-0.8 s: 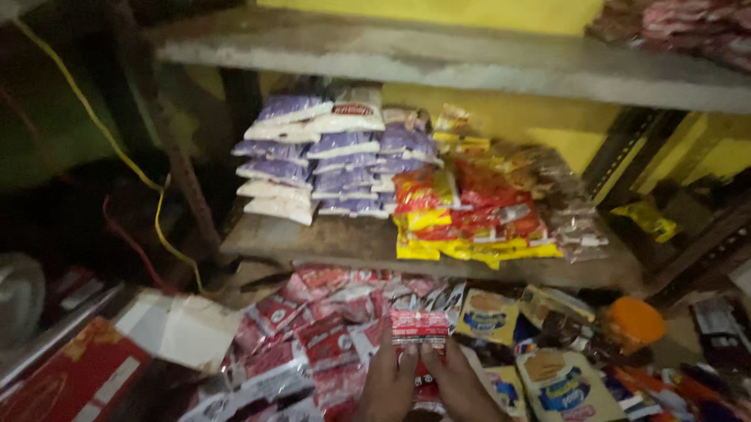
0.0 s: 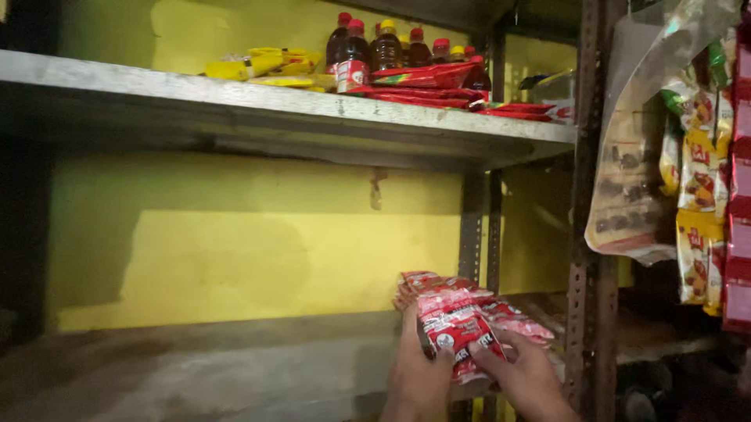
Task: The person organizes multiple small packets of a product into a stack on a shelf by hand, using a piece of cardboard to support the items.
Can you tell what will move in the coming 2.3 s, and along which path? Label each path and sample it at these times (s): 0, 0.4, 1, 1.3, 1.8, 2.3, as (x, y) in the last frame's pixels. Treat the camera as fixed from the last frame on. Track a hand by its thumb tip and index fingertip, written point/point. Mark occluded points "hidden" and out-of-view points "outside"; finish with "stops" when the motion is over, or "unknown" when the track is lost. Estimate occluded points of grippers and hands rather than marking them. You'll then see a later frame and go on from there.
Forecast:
bunch of small red packets: (459, 334) (466, 330) (482, 332) (477, 324) (471, 323) (472, 318)
left hand: (450, 347)/(415, 304) (448, 332)/(423, 317) (490, 350)/(464, 319) (479, 340)/(455, 327) (467, 330)/(450, 324) (451, 308)/(441, 305)
right hand: (480, 339)/(483, 338) (498, 321)/(509, 299) (507, 308)/(503, 295) (502, 311)/(515, 302) (496, 318)/(503, 294) (492, 299)/(504, 293)

